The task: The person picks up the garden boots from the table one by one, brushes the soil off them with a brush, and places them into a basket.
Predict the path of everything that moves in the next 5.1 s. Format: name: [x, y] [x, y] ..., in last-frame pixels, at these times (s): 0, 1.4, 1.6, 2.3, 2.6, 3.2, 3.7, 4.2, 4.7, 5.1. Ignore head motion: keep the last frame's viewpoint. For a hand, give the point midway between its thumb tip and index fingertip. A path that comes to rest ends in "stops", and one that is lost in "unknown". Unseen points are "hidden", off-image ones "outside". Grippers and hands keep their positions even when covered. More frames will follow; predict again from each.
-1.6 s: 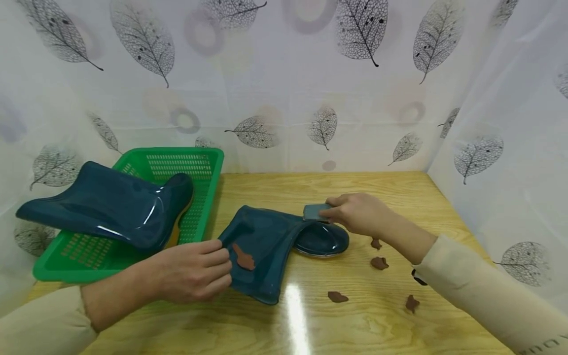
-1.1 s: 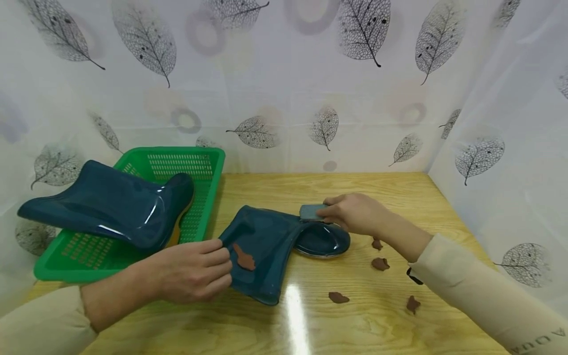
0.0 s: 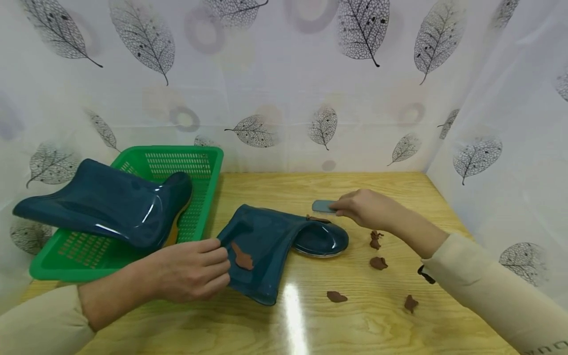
gray-blue brush: [332, 208] [332, 216] [338, 216] [348, 217] [344, 203] [339, 214] [347, 215] [362, 214] [356, 214] [338, 205]
small brown soil clump: [315, 219] hidden hidden [323, 219] [323, 218] [325, 220] [329, 222] [333, 219] [339, 221] [345, 218]
right hand: [332, 213] [334, 219] [339, 220] [349, 222] [346, 209] [340, 216] [348, 220] [361, 220] [357, 219] [340, 211]

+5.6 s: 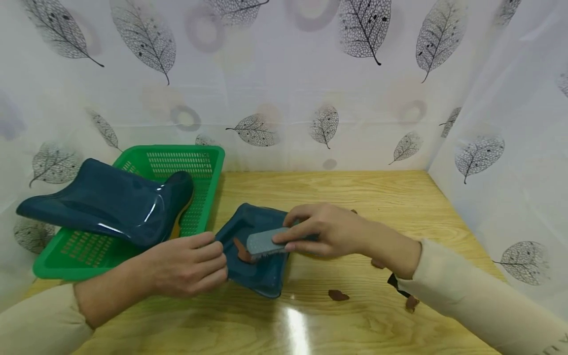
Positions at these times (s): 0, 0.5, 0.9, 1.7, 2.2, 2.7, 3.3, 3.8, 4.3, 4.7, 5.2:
gray-blue brush: [271, 241] [263, 243] [264, 235] [267, 233] [265, 241] [268, 238] [266, 239] [264, 229] [266, 237] [263, 227] [260, 229]
right hand: [283, 246] [273, 252] [275, 245] [277, 243] [272, 246] [277, 246] [272, 245] [271, 237] [273, 245] [268, 234] [267, 238]

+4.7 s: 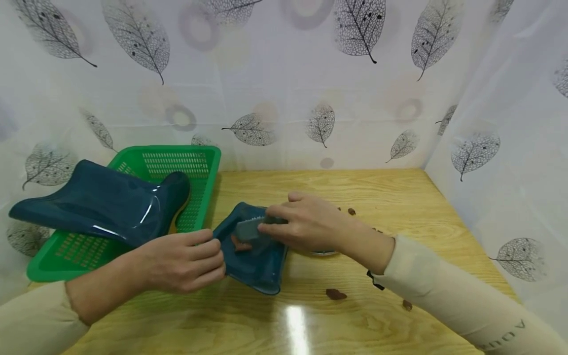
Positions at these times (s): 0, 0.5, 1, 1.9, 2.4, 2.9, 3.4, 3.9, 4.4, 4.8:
dark teal rubber boot: [271, 241] [269, 239] [271, 239] [271, 237] [273, 236] [272, 237] [273, 234] [276, 229] [280, 227] [281, 224]
gray-blue brush: [259, 227] [256, 229] [255, 224] [267, 219] [310, 204] [298, 205] [327, 186] [373, 182] [407, 197] [415, 209]
large brown soil clump: [240, 245] [237, 242] [239, 239] [246, 229] [277, 220] [289, 203] [301, 186] stops
left hand: [220, 267] [221, 265] [220, 264] [219, 264] [220, 263] [219, 263] [220, 258] [225, 245] [228, 235] [230, 228]
right hand: [264, 234] [263, 238] [262, 232] [273, 226] [307, 212] [298, 212] [328, 192] [374, 186] [407, 199] [418, 213]

